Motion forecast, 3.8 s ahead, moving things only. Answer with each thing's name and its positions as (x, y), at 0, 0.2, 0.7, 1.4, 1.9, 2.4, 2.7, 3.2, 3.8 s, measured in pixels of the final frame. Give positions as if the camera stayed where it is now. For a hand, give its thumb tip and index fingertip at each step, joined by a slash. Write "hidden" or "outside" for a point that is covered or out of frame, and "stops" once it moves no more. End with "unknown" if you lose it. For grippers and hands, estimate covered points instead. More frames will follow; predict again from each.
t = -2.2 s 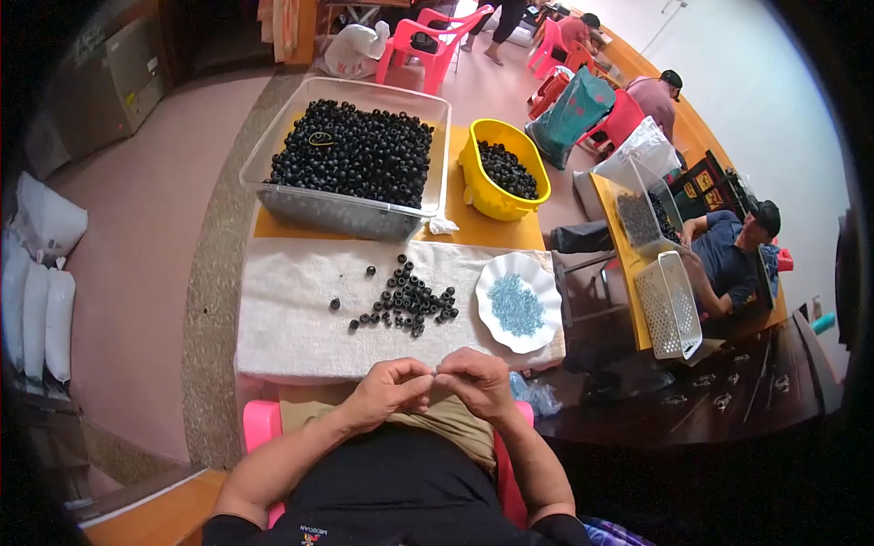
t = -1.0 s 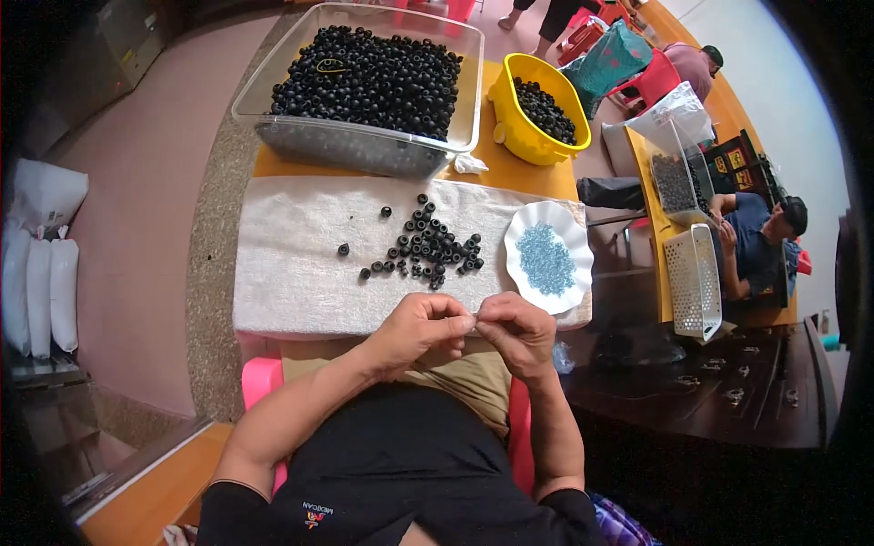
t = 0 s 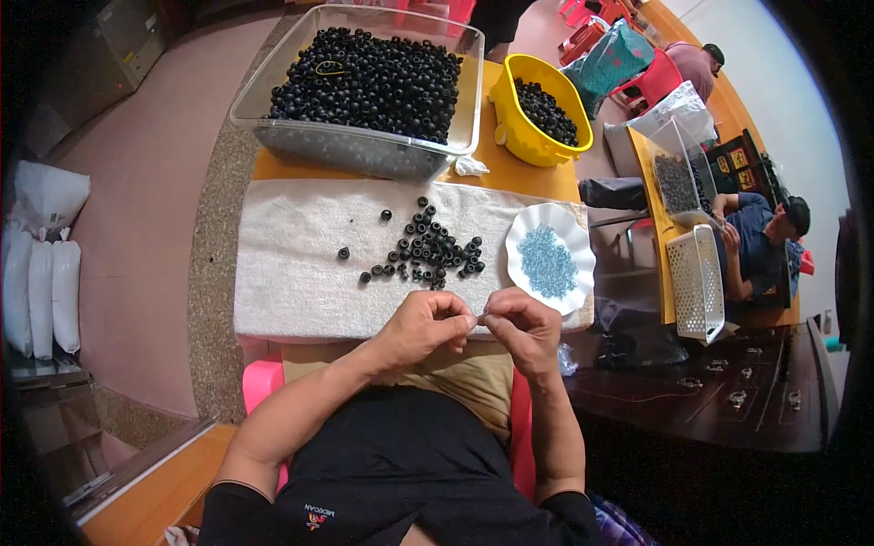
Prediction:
small black bead: hidden hidden hidden (465, 333) (445, 323) (422, 310) (394, 288) (391, 283) (392, 280)
left hand: (474, 320)/(473, 323) (476, 317)/(475, 322) (474, 318)/(475, 323) (459, 340)/(464, 330) (451, 365)/(452, 352) (413, 316)/(405, 308) (386, 291)/(374, 284) (382, 284)/(370, 280) (382, 280)/(372, 279)
right hand: (488, 320)/(489, 311) (516, 297)/(516, 292) (485, 325)/(482, 310) (471, 338)/(470, 334) (461, 365)/(458, 360) (441, 309)/(440, 301) (414, 287)/(418, 277) (416, 289)/(415, 286) (412, 299)/(409, 293)

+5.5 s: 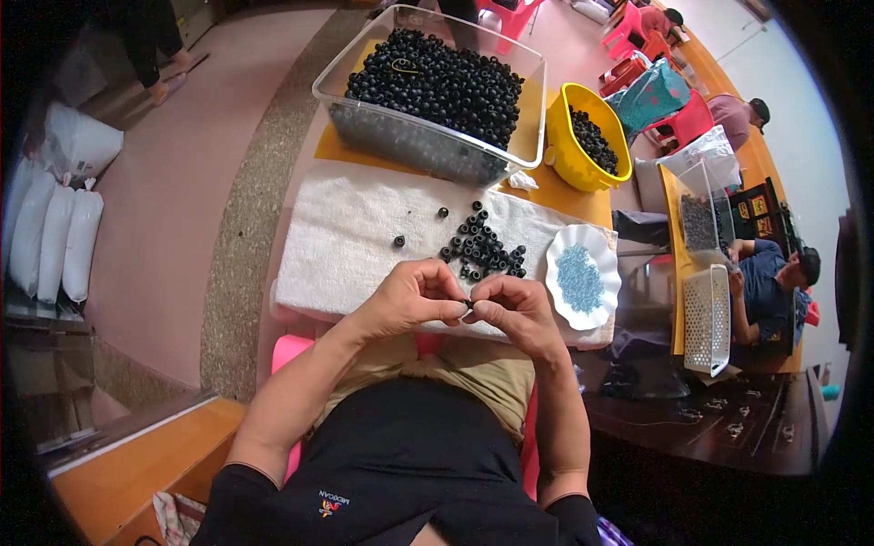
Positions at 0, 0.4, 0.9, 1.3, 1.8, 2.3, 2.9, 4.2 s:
small black bead: (468, 304) (469, 310) (471, 306) (472, 303) (475, 305) (476, 308) (481, 307) (507, 293)
left hand: (461, 310)/(457, 298) (464, 320)/(462, 307) (467, 316)/(462, 307) (470, 312)/(465, 303) (472, 315)/(467, 305) (473, 311)/(465, 306) (477, 315)/(468, 309) (478, 306)/(482, 303)
right hand: (476, 307)/(474, 305) (476, 313)/(474, 310) (478, 310)/(474, 305) (483, 308)/(482, 298) (486, 310)/(486, 299) (487, 315)/(484, 299) (480, 319)/(494, 289) (506, 298)/(512, 284)

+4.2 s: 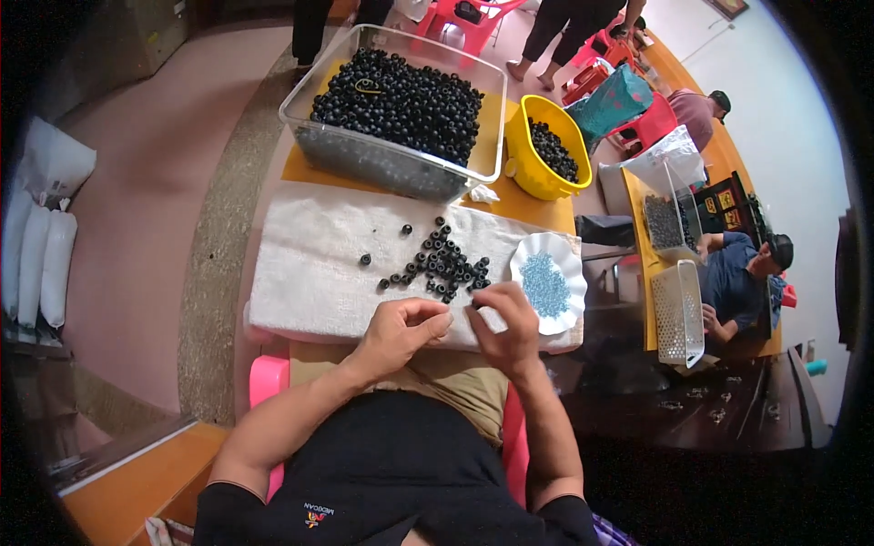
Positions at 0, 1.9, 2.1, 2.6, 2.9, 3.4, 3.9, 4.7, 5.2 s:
small black bead: hidden (492, 285) (482, 303) (465, 336) (462, 336) (458, 340) hidden hidden hidden
left hand: (447, 319)/(451, 315) (452, 337)/(452, 327) (452, 334)/(453, 323) (455, 336)/(458, 330) stops
right hand: (475, 310)/(480, 295) (490, 293)/(492, 280) (481, 312)/(484, 299) (453, 344)/(460, 331) (453, 345)/(460, 334) (449, 349)/(461, 335) (455, 348)/(463, 336) outside outside

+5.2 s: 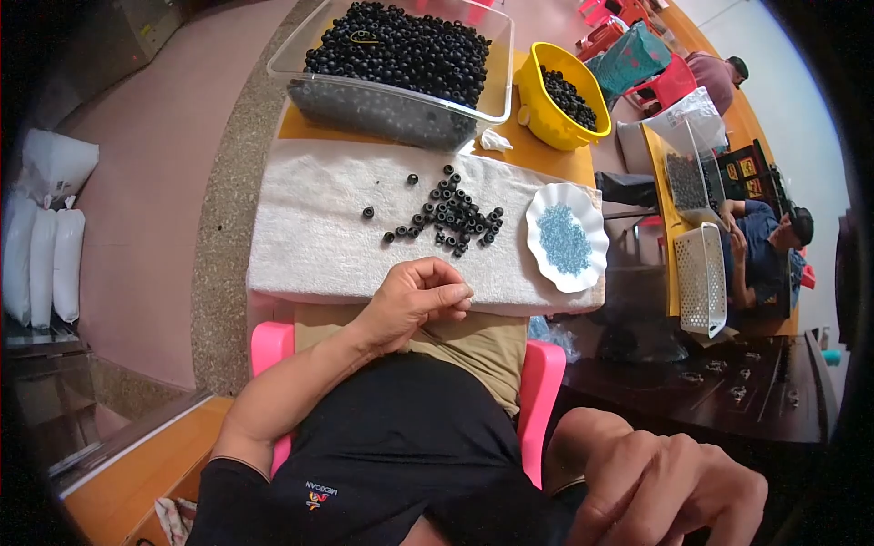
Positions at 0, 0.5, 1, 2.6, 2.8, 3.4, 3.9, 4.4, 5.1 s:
right hand: outside (631, 299)/(639, 298) (586, 213)/(583, 207) (577, 220)/(573, 215) (581, 217)/(575, 212) (567, 274)/(566, 263) (568, 267)/(563, 261) stops

